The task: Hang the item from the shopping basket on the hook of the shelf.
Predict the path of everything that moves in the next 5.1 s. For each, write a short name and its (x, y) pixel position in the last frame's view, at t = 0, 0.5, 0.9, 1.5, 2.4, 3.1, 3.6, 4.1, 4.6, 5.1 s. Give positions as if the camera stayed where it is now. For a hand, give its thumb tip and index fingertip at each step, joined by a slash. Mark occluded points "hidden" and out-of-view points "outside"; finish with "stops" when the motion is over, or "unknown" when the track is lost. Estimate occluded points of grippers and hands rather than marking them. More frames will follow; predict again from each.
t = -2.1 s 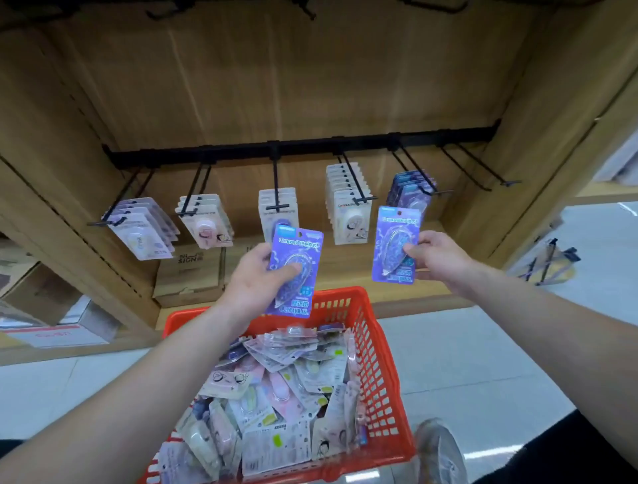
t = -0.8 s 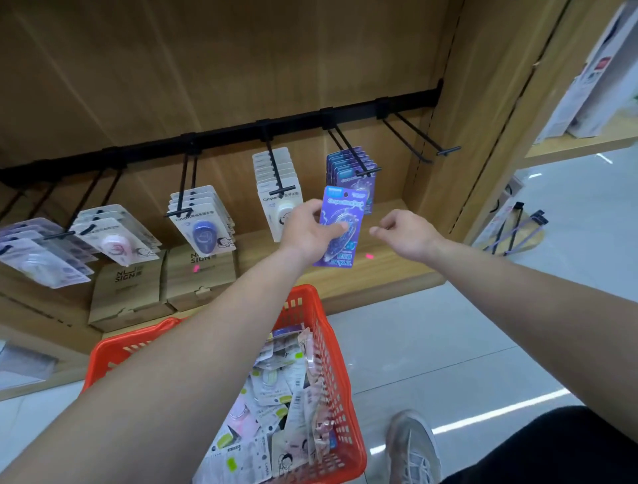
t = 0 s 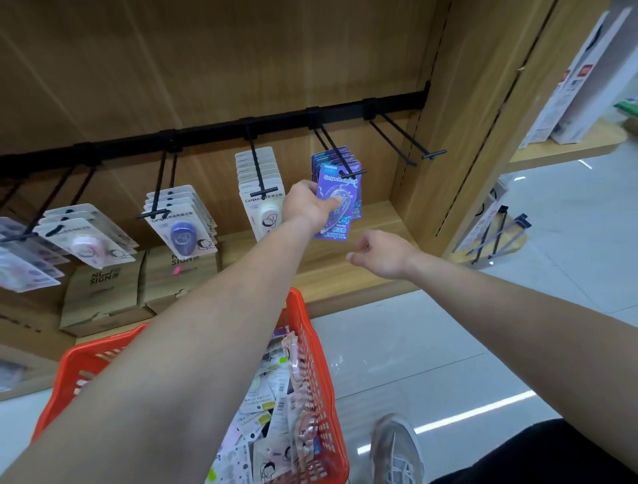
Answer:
white and lavender correction tape pack: hidden hidden hidden (220, 364) (218, 401) (221, 402) (160, 401) (59, 395) (91, 376) (109, 361)
left hand: (340, 195)/(324, 191) (210, 383)/(203, 371) (176, 405)/(172, 387) (190, 359)/(164, 355) (183, 386)/(183, 384) (199, 411)/(184, 388) (132, 392)/(129, 373) (32, 404)/(19, 353) (95, 400)/(102, 366) (116, 378)/(95, 340)
right hand: (345, 255)/(358, 254) (275, 365)/(284, 348) (228, 354)/(245, 335) (221, 356)/(230, 357) (222, 400)/(230, 381) (226, 401)/(234, 396) (165, 395)/(161, 397) (26, 450)/(112, 373) (109, 345)/(111, 340) (106, 348)/(140, 340)

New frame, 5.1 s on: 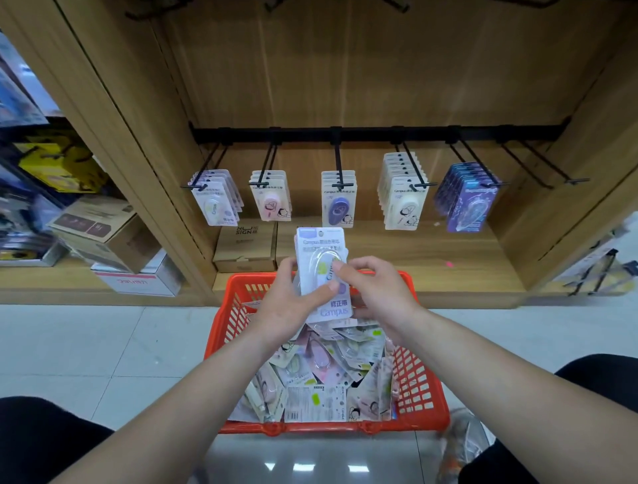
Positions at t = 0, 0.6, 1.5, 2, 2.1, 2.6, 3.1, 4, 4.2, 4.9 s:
white and lavender correction tape pack: (325, 273) (342, 268) (249, 248) (206, 216) (205, 215) (202, 215) (201, 211) (195, 189) hidden hidden
white and lavender correction tape pack: hidden (305, 256) (172, 265) (145, 262) (145, 261) (147, 257) (146, 259) (210, 228) (206, 218) (211, 210)
white and lavender correction tape pack: hidden hidden (146, 252) (123, 253) (124, 252) (126, 249) (125, 251) (145, 257) (148, 256) (173, 259)
left hand: (338, 282)/(314, 259) (309, 255)/(298, 243) (170, 271)/(173, 259) (144, 260)/(144, 250) (144, 259)/(142, 250) (147, 255)/(138, 245) (142, 255)/(134, 246) (133, 255)/(131, 248) (136, 255)/(132, 247) (163, 258)/(155, 250)
right hand: (330, 263)/(337, 267) (349, 257)/(350, 257) (257, 240)/(260, 242) (214, 209)/(218, 209) (212, 207)/(216, 208) (211, 209)/(216, 211) (211, 201)/(220, 215) (207, 222)/(217, 221) (203, 212)/(213, 212) (225, 234)/(241, 231)

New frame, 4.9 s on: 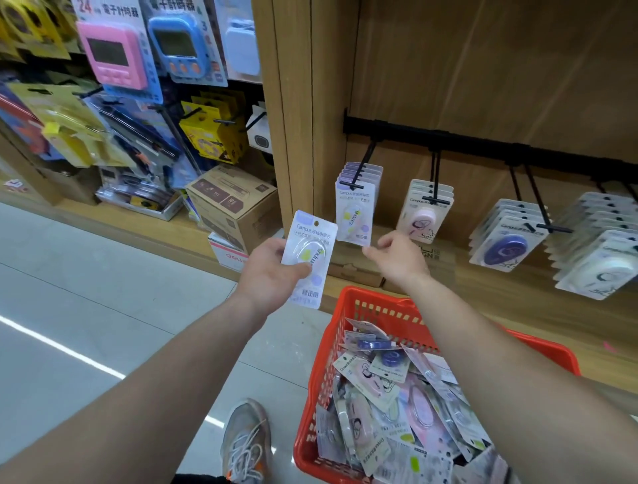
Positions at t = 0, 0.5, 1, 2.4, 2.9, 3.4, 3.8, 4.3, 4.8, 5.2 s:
white and lavender correction tape pack: (309, 259) (348, 222) (345, 219) (351, 212) stops
white and lavender correction tape pack: hidden hidden hidden (414, 375) (413, 377) (440, 385) (451, 369) (506, 383) (485, 368) (475, 377)
blue correction tape on white card: hidden hidden hidden hidden hidden (402, 375) (421, 377) (461, 340) hidden hidden
left hand: (309, 260)/(302, 248) (344, 224)/(342, 211) (340, 217)/(335, 203) (400, 385)/(386, 357) (399, 379)/(388, 366) (388, 372)/(390, 369) (448, 356)/(432, 353) (505, 391)/(471, 353) (496, 396)/(468, 358) (474, 392)/(462, 363)
right hand: (365, 244)/(378, 243) (409, 300)/(418, 293) (397, 306)/(406, 303) (416, 380)/(424, 360) (405, 393)/(415, 366) (431, 381)/(437, 368) (455, 372)/(452, 358) (507, 405)/(491, 367) (510, 365)/(507, 332) (495, 367)/(502, 329)

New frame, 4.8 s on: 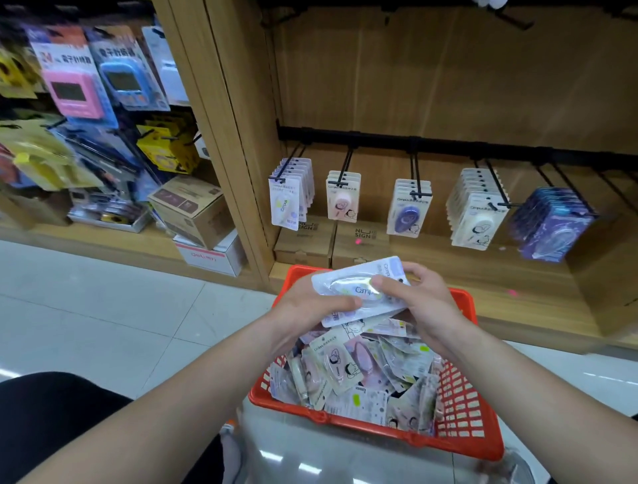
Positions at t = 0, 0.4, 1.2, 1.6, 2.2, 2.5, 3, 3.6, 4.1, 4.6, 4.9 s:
white and lavender correction tape pack: (361, 290) (358, 300) (332, 321) (334, 320) (351, 329) (363, 313) (354, 306) (348, 311) (343, 308) (354, 279) (351, 233)
white and yellow correction tape pack: hidden hidden (377, 324) (381, 320) (381, 356) (368, 349) (359, 344) (353, 349) (349, 348) (367, 313) (364, 267)
blue correction tape on white card: hidden hidden hidden hidden hidden hidden hidden (406, 356) (402, 348) (402, 313) (425, 265)
left hand: (364, 305)/(353, 288) (355, 308)/(352, 293) (336, 323)/(328, 313) (339, 320)/(329, 312) (357, 318)/(352, 315) (378, 342)/(368, 326) (365, 340)/(360, 328) (362, 341)/(352, 330) (359, 340)/(350, 329) (382, 304)/(367, 295) (382, 259)/(364, 249)
right hand: (370, 283)/(380, 267) (365, 288)/(377, 266) (392, 322)/(402, 310) (393, 327)/(406, 304) (388, 331)/(393, 330) (379, 327)/(391, 333) (413, 328)/(415, 331) (392, 365)/(412, 347) (391, 338)/(411, 350) (403, 289)/(393, 294) (421, 269)/(422, 253)

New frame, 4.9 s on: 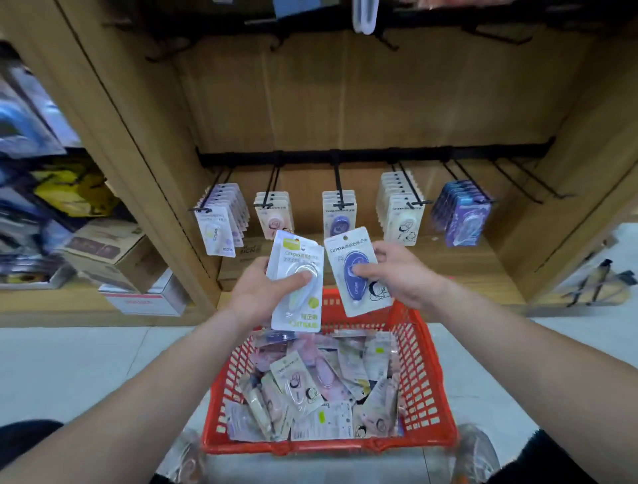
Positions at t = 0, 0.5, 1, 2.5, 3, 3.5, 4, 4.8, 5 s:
white and lavender correction tape pack: (278, 254) (266, 232) (267, 227) (273, 241) (256, 255) (270, 236) (399, 245) (461, 254) (457, 253)
blue correction tape on white card: hidden hidden hidden hidden (257, 302) (248, 212) (377, 226) (444, 236) (439, 235)
white and yellow correction tape pack: (298, 284) (289, 268) (289, 260) (303, 266) (308, 259) (350, 231) (493, 228) (528, 233) (527, 232)
blue correction tape on white card: (357, 271) (350, 235) (341, 229) (338, 224) stops
left hand: (311, 275)/(295, 267) (298, 254)/(283, 247) (297, 245)/(284, 239) (306, 247)/(310, 248) (264, 247)/(258, 245) (277, 235)/(266, 223) (404, 249)/(390, 235) (468, 256)/(455, 245) (464, 254)/(449, 243)
right hand: (352, 276)/(353, 260) (348, 229)/(354, 227) (343, 224)/(343, 227) (307, 262)/(311, 264) (312, 257)/(314, 256) (353, 233)/(356, 225) (503, 227)/(501, 225) (543, 231)/(541, 229) (545, 229)/(543, 224)

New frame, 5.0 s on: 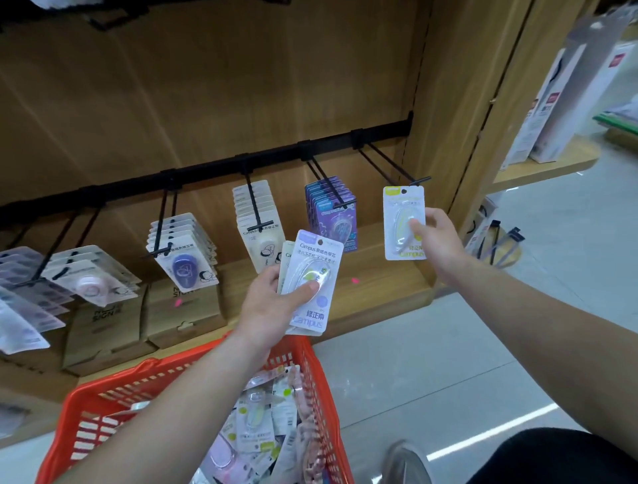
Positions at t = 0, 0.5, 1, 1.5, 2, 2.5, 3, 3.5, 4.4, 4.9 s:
white and lavender correction tape pack: (312, 281) (300, 279) (300, 286) (267, 268) (182, 329) outside outside outside outside outside
blue correction tape on white card: (286, 264) (273, 267) (265, 297) (217, 306) (119, 350) outside outside outside (159, 293) (167, 287)
white and yellow correction tape pack: (405, 223) (387, 202) stops
left hand: (318, 283)/(305, 268) (308, 281)/(294, 269) (275, 290)/(269, 279) (222, 306)/(219, 291) (128, 345)/(121, 329) outside outside outside (156, 291)/(145, 277) (164, 285)/(155, 271)
right hand: (414, 220)/(413, 214) (366, 232)/(368, 238) (307, 279)/(301, 277) (275, 262)/(273, 253) (194, 325)/(191, 305) (15, 365)/(24, 357) outside outside/(5, 335) (222, 347)/(240, 332) (218, 354)/(236, 336)

